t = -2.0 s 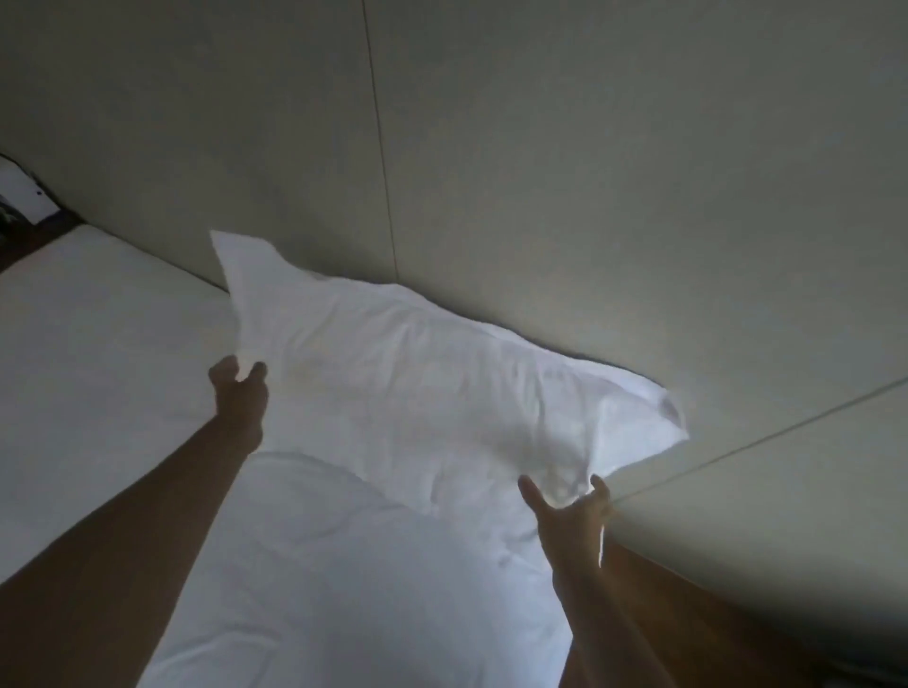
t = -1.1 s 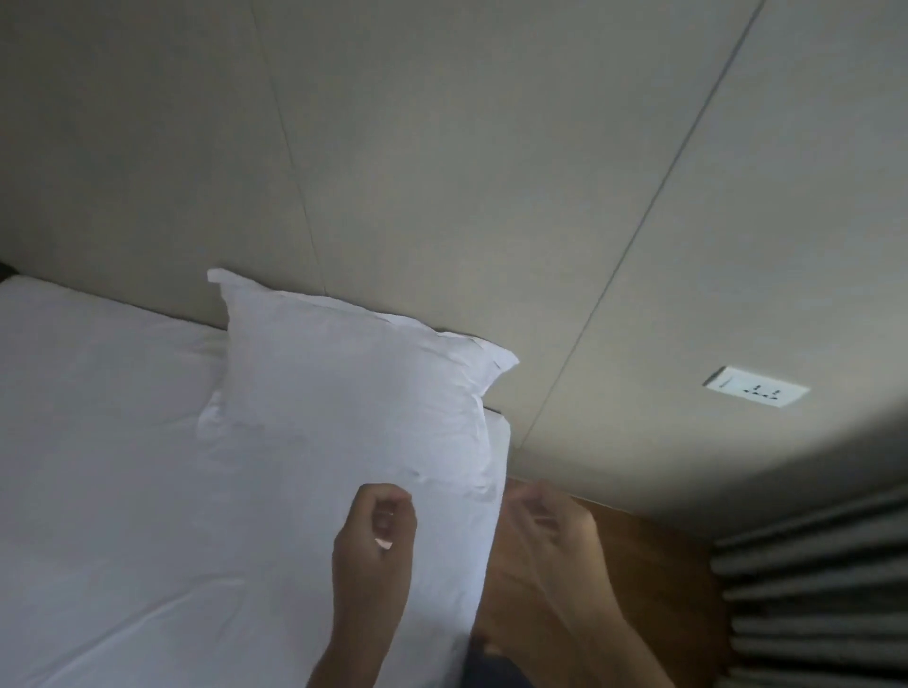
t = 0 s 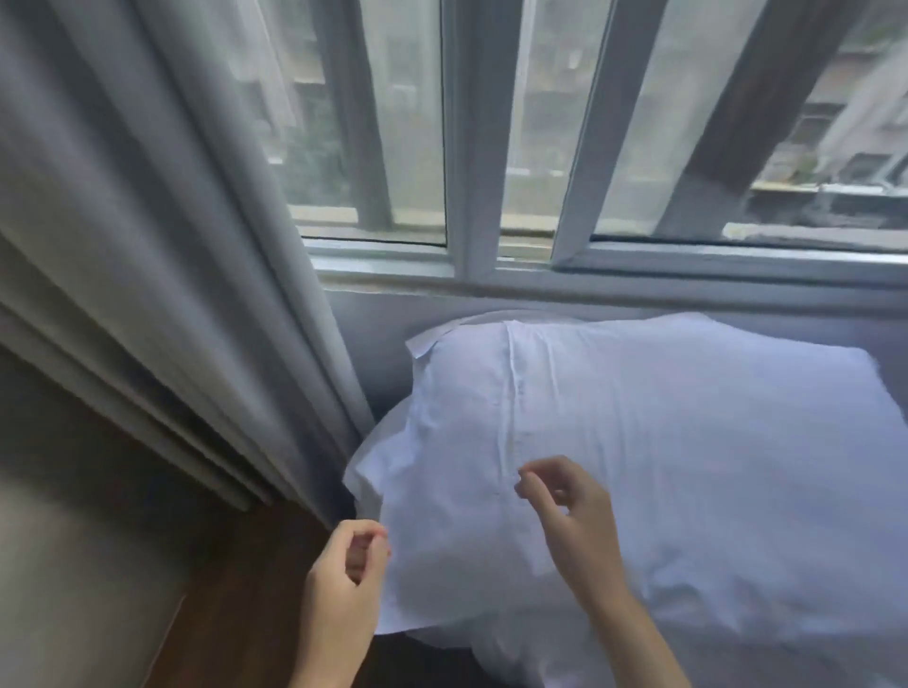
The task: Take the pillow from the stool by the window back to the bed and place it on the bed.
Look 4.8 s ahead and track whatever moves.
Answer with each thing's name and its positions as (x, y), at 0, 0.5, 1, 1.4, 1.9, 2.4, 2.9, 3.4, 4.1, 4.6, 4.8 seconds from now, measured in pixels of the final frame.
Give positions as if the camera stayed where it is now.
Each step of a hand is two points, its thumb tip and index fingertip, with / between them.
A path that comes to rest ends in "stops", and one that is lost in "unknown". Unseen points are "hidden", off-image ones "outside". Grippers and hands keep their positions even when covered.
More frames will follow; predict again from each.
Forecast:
white pillow with back seam: (653, 468) (653, 468) (653, 468) (653, 468) (838, 473) outside outside hidden hidden hidden hidden
left hand: (383, 545)/(391, 535) (484, 447)/(486, 445) (487, 424)/(435, 422) (508, 418)/(499, 438) (628, 380)/(610, 389) outside outside outside unknown
right hand: (524, 480)/(519, 486) (728, 533)/(723, 532) outside (869, 442)/(886, 481) outside unknown

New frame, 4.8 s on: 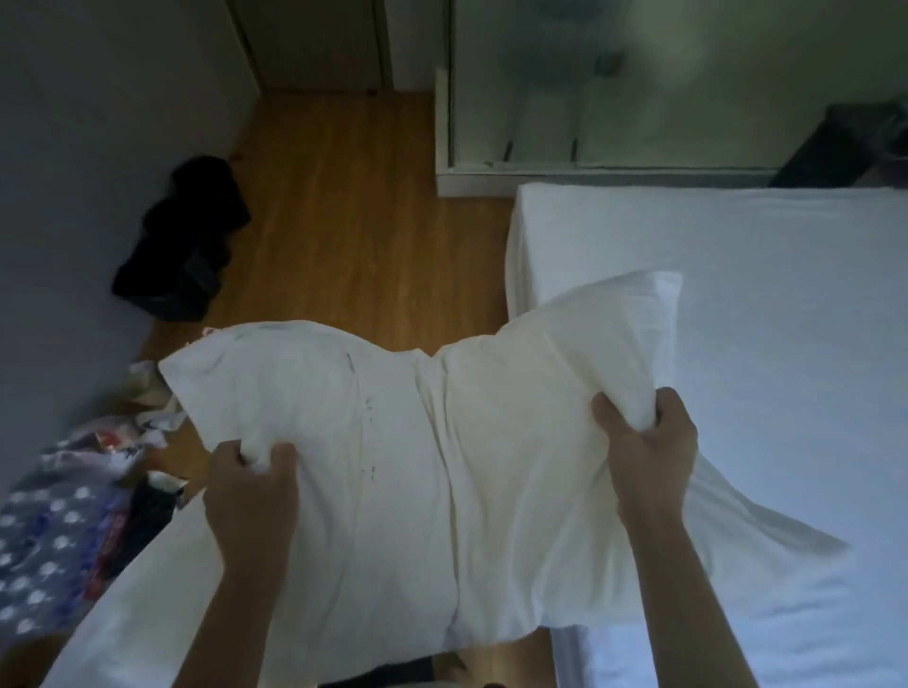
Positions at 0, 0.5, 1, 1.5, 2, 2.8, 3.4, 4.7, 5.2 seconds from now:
white pillow with back seam: (440, 489) (445, 263) (494, 152) (543, 84) (598, 42) (761, 45) (902, 68) outside outside
left hand: (285, 441)/(271, 455) (336, 171)/(325, 178) (437, 58)/(428, 61) outside outside outside outside outside outside
right hand: (603, 397)/(639, 425) (566, 177)/(585, 192) (592, 75)/(604, 85) (636, 11)/(643, 19) outside outside outside outside outside

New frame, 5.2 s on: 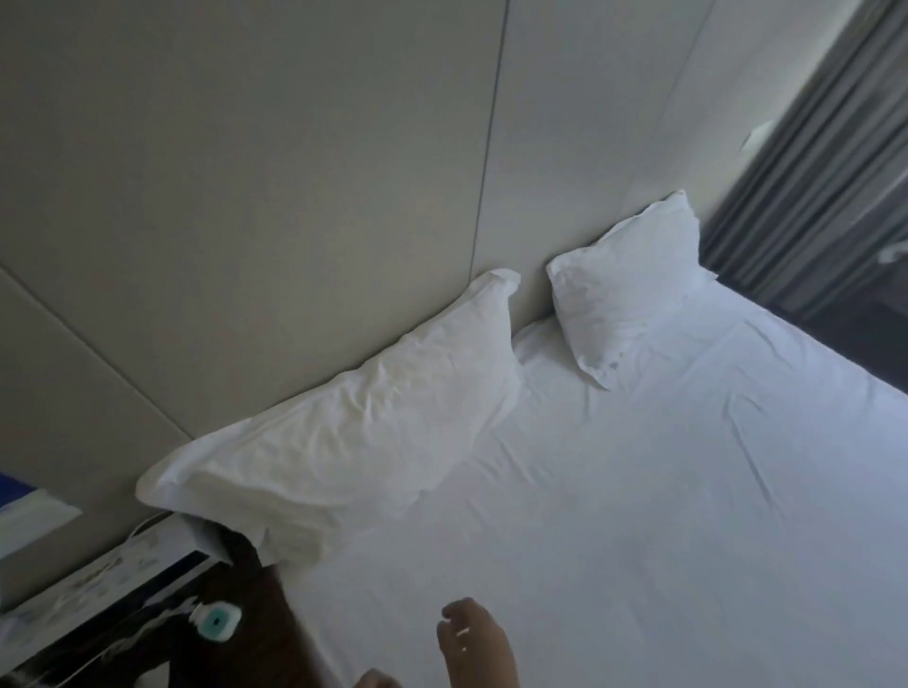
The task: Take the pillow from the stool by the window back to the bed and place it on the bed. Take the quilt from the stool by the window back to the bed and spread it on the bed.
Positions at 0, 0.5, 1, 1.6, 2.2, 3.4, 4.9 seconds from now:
right hand: (436, 620)/(438, 581) outside outside unknown

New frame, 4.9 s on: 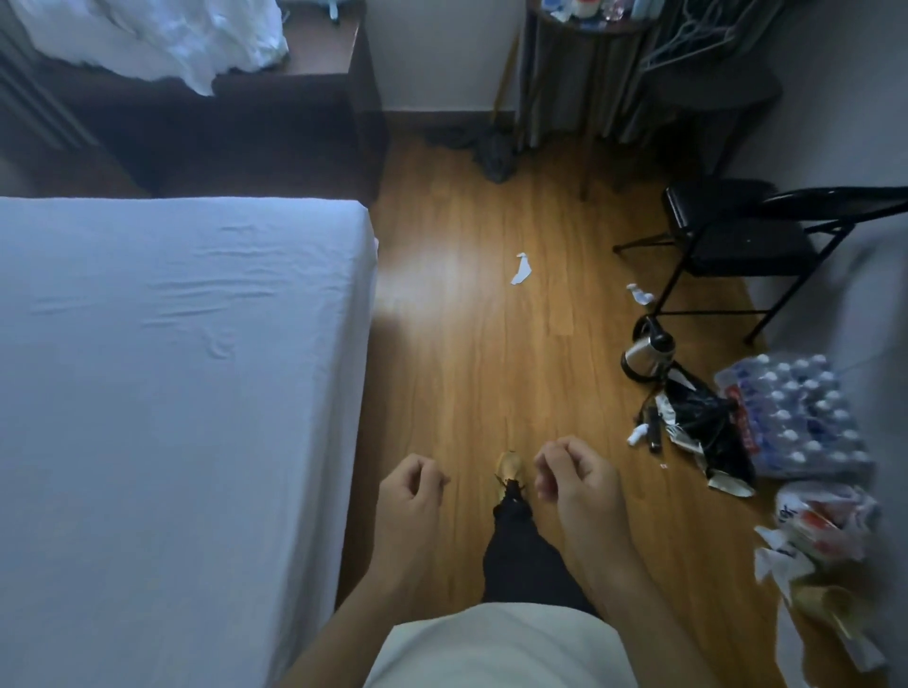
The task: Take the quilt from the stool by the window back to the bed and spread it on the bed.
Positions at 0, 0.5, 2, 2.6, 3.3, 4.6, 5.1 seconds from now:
white quilt: (156, 35) (156, 35) (156, 35) (156, 35) (164, 9) outside outside
left hand: (435, 465)/(449, 489) (459, 262)/(474, 274) outside outside outside outside outside
right hand: (547, 449)/(537, 477) (532, 222)/(528, 242) outside outside outside outside outside

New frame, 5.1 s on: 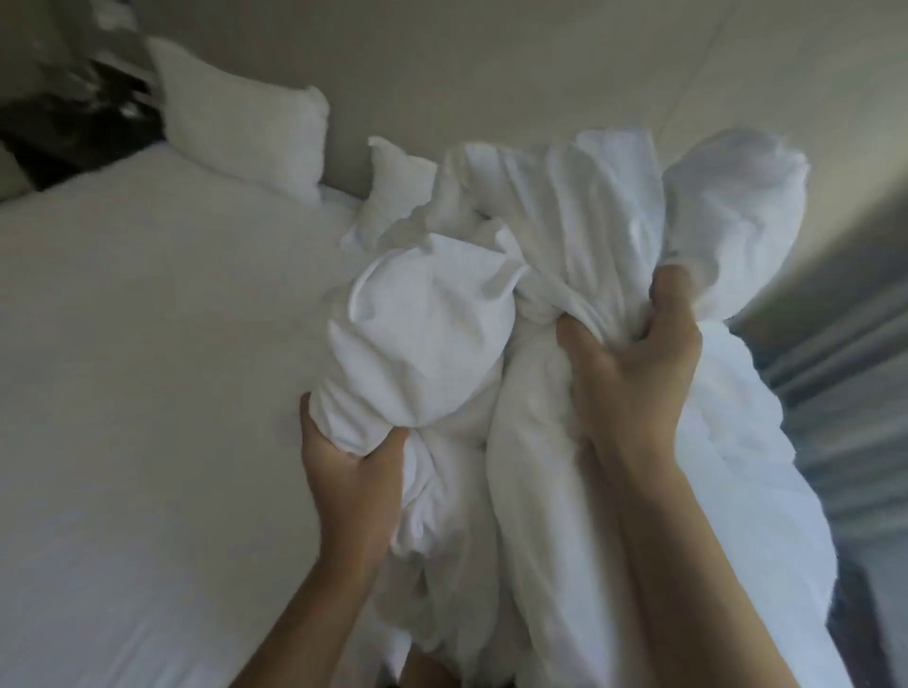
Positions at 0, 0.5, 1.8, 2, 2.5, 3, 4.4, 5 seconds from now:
white quilt: (553, 397) (198, 492) (255, 449) (242, 451) (249, 485) (157, 541) (211, 533) (344, 429)
left hand: (411, 408)/(363, 385) (73, 524)/outside (227, 465)/(220, 479) (220, 423)/(222, 427) (230, 597)/(240, 624) (7, 677)/outside (219, 603)/(153, 618) (398, 451)/(361, 437)
right hand: (570, 325)/(635, 317) (138, 415)/(156, 349) (260, 462)/(283, 406) (248, 437)/(263, 394) (250, 471)/(245, 448) (123, 465)/(127, 441) (344, 510)/(349, 475) (404, 429)/(406, 426)

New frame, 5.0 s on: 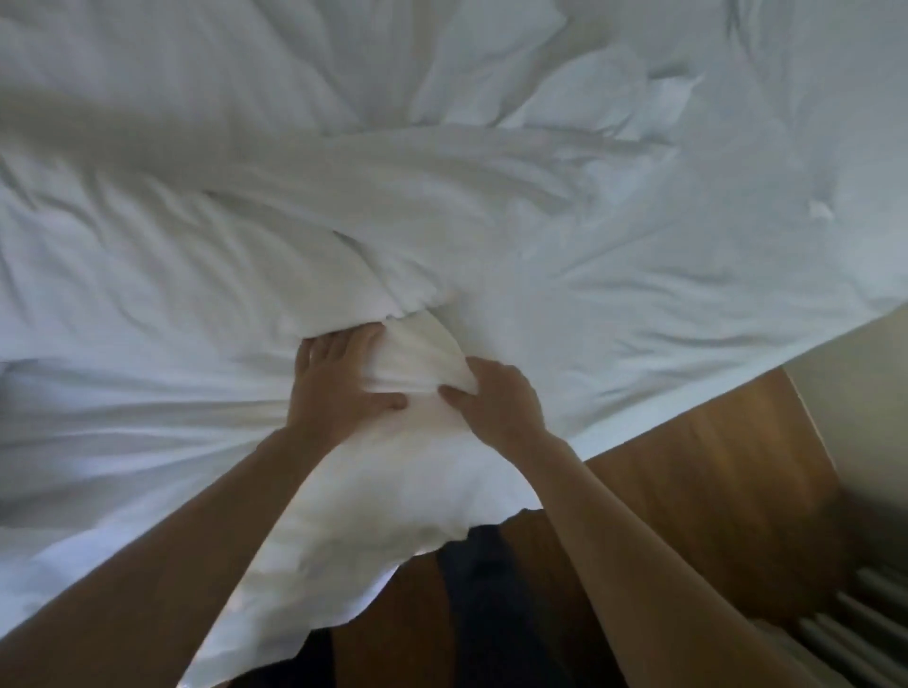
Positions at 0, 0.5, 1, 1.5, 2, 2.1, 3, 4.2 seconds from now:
white quilt: (326, 312) (345, 247) (414, 163) (378, 14) (296, 35) (268, 22) outside (380, 171)
left hand: (408, 404)/(375, 330) (485, 306)/(440, 220) (503, 176)/(496, 104) outside (457, 175)/(380, 114) (401, 231)/(371, 165) (348, 294)/(312, 179) (459, 311)/(430, 276)
right hand: (440, 381)/(456, 368) (559, 213)/(582, 194) (575, 301)/(610, 270) (734, 216)/(728, 188) (540, 140)/(589, 83) (514, 148)/(561, 78) (561, 178)/(573, 196) (704, 210)/(728, 157)

